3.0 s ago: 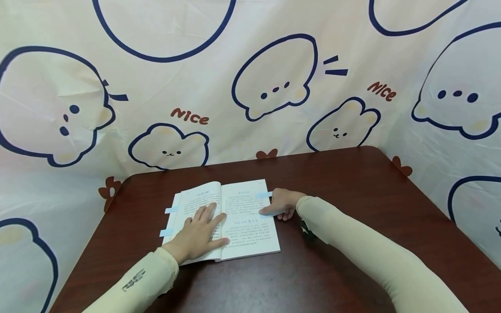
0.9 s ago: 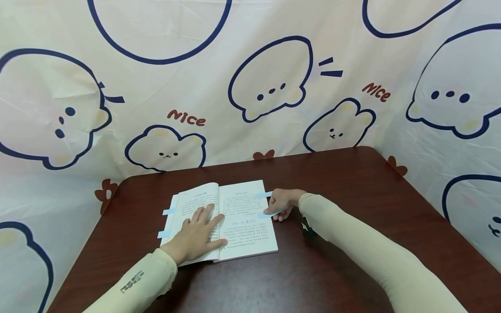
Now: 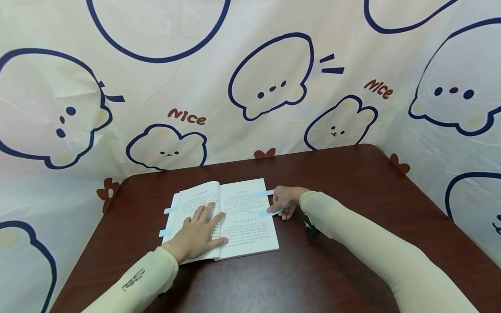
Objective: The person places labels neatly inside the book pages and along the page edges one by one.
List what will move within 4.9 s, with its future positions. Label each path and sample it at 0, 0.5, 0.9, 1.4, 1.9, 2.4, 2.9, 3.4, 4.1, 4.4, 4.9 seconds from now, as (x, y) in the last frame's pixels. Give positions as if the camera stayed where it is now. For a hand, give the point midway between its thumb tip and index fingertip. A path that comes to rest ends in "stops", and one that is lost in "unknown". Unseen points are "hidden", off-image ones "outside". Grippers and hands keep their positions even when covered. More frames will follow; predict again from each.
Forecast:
right hand: (267, 212) (263, 215) (264, 215) (268, 215) (269, 215) (264, 212) (264, 212) (265, 214) (272, 214) (274, 214) (277, 211)

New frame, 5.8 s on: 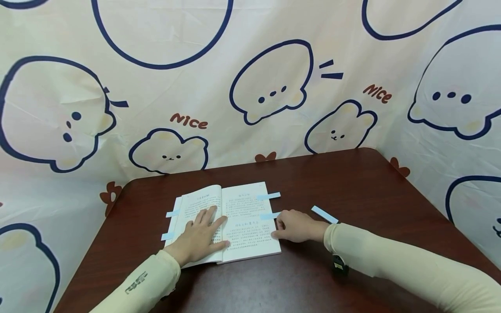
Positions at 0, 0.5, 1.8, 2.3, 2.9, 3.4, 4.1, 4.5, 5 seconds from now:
paperback book with blue illustrated cover: (224, 223) (224, 223) (223, 223) (223, 222) (222, 222) (223, 219) (229, 217) (240, 218) (246, 218)
left hand: (224, 229) (223, 229) (196, 214) (167, 211) (163, 221) (177, 219) (205, 208) (224, 208) (244, 220)

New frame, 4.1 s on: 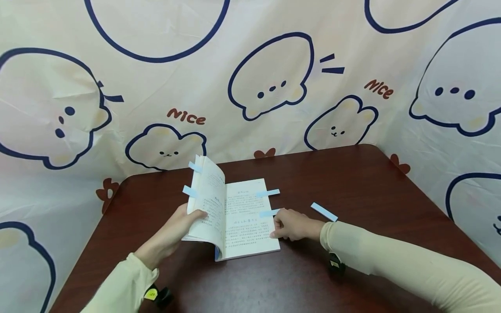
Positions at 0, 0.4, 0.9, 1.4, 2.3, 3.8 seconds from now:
paperback book with blue illustrated cover: (228, 215) (239, 216) (244, 216) stops
left hand: (204, 206) (223, 206) (243, 218) (253, 219) (262, 220) (262, 223)
right hand: (270, 236) (270, 237) (270, 236) (270, 237) (274, 235) (270, 221)

